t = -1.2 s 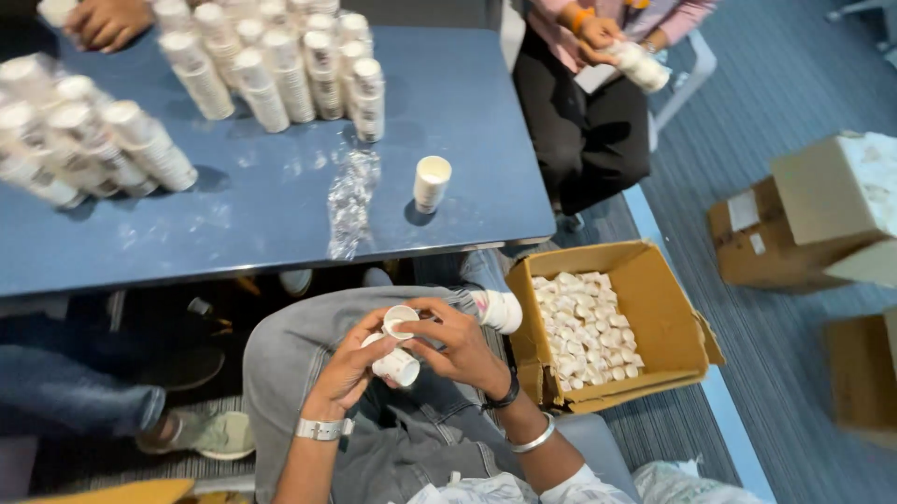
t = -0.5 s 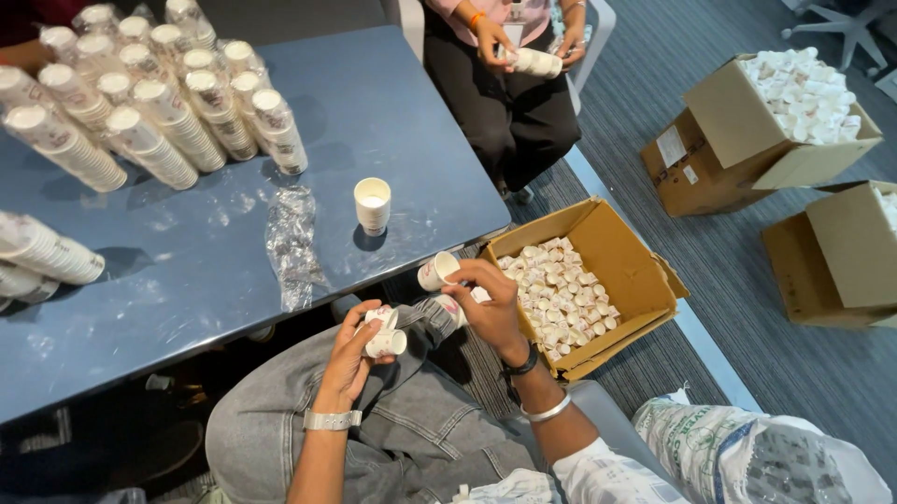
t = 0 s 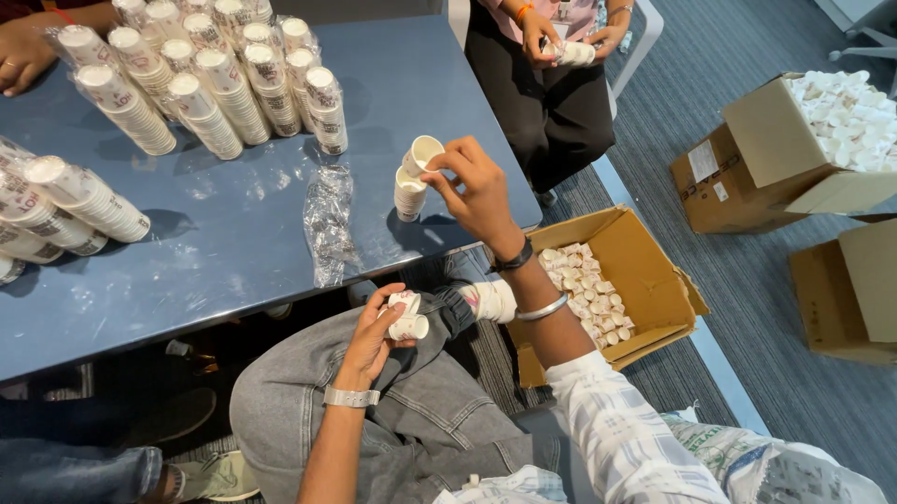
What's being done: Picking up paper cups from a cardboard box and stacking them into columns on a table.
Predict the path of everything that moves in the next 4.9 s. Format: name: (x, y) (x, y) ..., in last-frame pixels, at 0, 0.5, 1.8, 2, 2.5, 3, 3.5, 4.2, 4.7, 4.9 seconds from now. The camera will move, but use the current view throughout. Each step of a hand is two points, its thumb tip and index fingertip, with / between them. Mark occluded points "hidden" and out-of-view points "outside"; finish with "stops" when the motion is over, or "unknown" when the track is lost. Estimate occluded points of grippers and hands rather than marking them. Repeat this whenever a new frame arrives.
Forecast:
white paper cup: (423, 155) (409, 181) stops
small bunch of paper cups: (405, 316) (404, 316) (394, 312) (399, 321) (398, 313) (388, 307) (398, 303) (400, 326) (435, 314) (411, 314)
white paper cup: hidden hidden hidden hidden (429, 323) (426, 320) hidden hidden (456, 295) (465, 245)
left hand: (402, 304)/(404, 287) (396, 303)/(400, 288) (382, 300)/(385, 290) (384, 303)/(385, 291) (385, 306)/(394, 287) (386, 306)/(378, 307) (400, 308)/(398, 290) (416, 323)/(410, 310) (437, 314)/(439, 297) (420, 311)/(421, 297)
right hand: (422, 174)/(432, 165) (425, 226)/(431, 207) (389, 353)/(385, 328) (394, 359)/(388, 338) (439, 312)/(423, 302) (434, 308)/(418, 301) (410, 310)/(404, 286) (430, 336)/(425, 327) (472, 311)/(467, 302) (481, 259)/(478, 251)

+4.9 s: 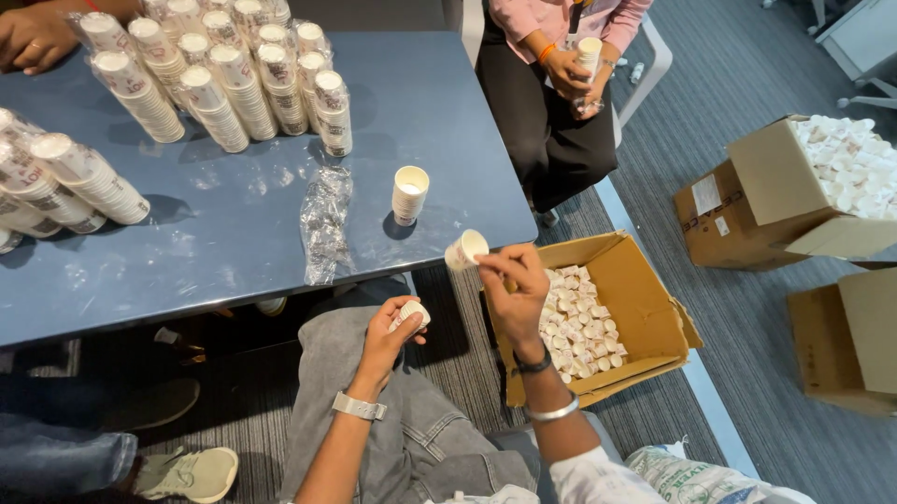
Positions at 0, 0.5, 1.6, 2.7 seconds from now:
white paper cup: (467, 251) (418, 178) (417, 183) hidden
white paper cup: hidden hidden (403, 300) (418, 181)
left hand: (419, 314)/(420, 300) (414, 316)/(413, 303) (396, 304)/(405, 294) (398, 306)/(406, 294)
right hand: (482, 265)/(480, 257) (427, 186)/(424, 167) (412, 312)/(409, 306) (407, 212)/(412, 162)

